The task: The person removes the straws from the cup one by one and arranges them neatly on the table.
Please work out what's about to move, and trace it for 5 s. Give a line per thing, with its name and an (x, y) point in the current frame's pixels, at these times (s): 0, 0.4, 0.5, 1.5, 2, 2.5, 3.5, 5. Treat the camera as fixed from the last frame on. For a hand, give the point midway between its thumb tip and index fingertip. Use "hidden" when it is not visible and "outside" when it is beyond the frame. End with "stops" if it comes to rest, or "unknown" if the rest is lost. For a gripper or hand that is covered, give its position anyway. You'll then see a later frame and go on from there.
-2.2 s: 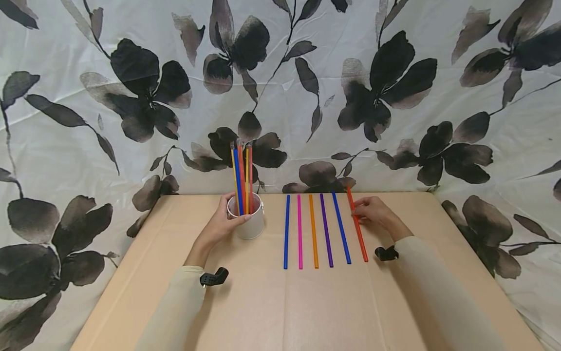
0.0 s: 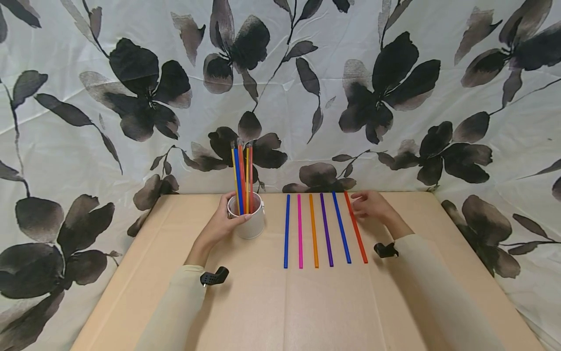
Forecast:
right hand: (352, 202) (343, 196) (340, 193) (302, 186) (285, 185) (267, 189) (238, 192) (236, 190)

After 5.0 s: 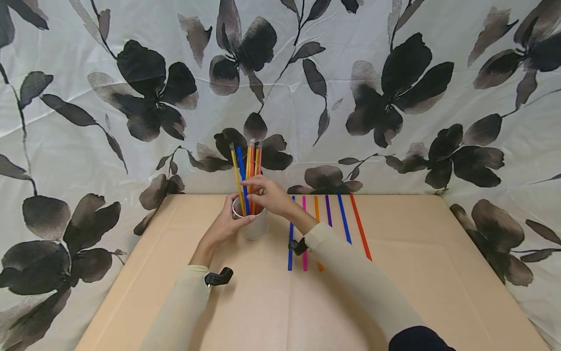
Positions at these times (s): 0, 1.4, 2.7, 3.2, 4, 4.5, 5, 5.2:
thick blue straw: (245, 185) (257, 169) (294, 162) (306, 171) (323, 182) (336, 188) (352, 199) (357, 203)
right hand: (241, 191) (257, 164) (292, 154) (303, 163) (322, 172) (335, 177) (351, 188) (356, 190)

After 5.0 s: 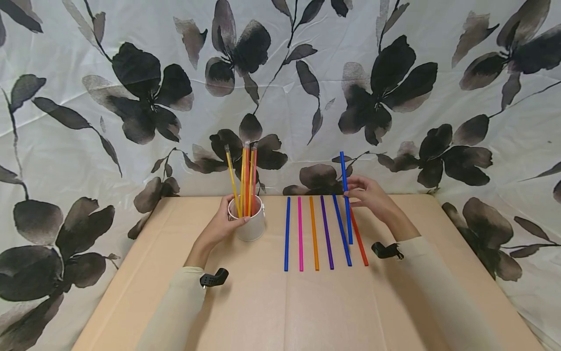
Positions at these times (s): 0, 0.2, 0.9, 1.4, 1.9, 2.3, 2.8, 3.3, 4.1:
thick blue straw: (346, 198) (351, 201) (365, 210) (369, 214) (370, 218) (369, 221) (369, 222) (370, 223) (370, 227)
right hand: (345, 187) (350, 188) (363, 196) (367, 199) (365, 204) (364, 207) (364, 210) (364, 211) (358, 199)

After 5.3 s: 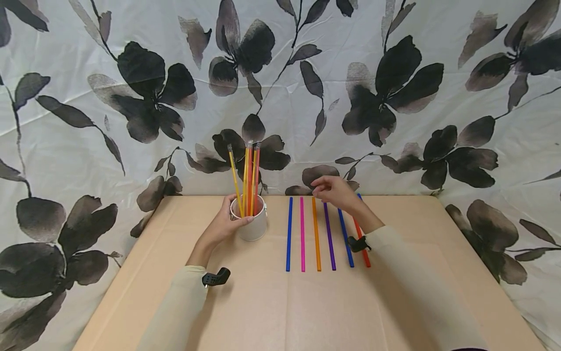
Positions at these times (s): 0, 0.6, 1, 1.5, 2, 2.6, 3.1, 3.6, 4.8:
thin pinkish-red wrapped straw: hidden hidden hidden (256, 185) (256, 184) (262, 184) (264, 182) (268, 178) (295, 165)
right hand: (312, 190) (290, 189) (275, 188) (259, 187) (249, 187) (253, 190) (257, 184) (264, 173) (292, 159)

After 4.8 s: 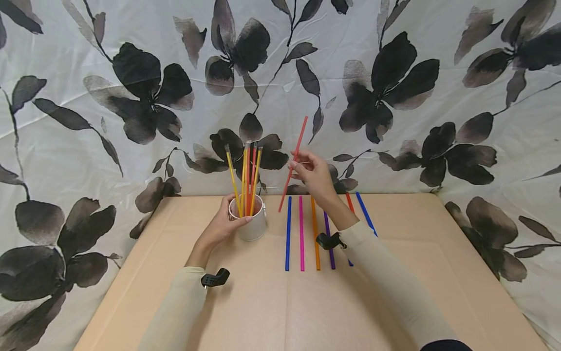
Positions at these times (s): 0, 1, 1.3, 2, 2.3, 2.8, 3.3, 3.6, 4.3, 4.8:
thin pinkish-red wrapped straw: (293, 164) (302, 214) (298, 227) (294, 241) (297, 240) (296, 242) (293, 250) stops
right hand: (290, 159) (300, 204) (295, 217) (292, 230) (295, 221) (292, 224) (289, 235) stops

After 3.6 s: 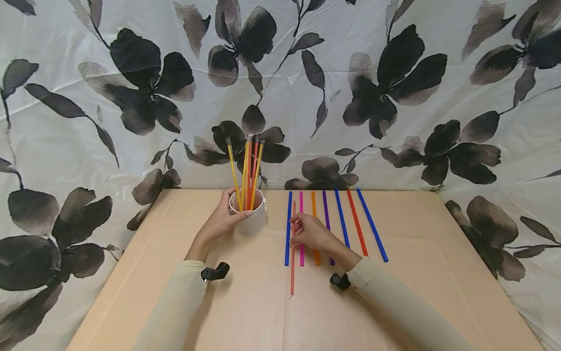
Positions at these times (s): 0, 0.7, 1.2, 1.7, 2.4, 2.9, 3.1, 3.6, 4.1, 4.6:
thin pinkish-red wrapped straw: (293, 248) (297, 246) (296, 246) (293, 256) (290, 264) stops
right hand: (288, 233) (291, 232) (290, 233) (287, 242) (284, 248) (286, 243) (284, 236) (279, 219) (276, 207) (270, 194)

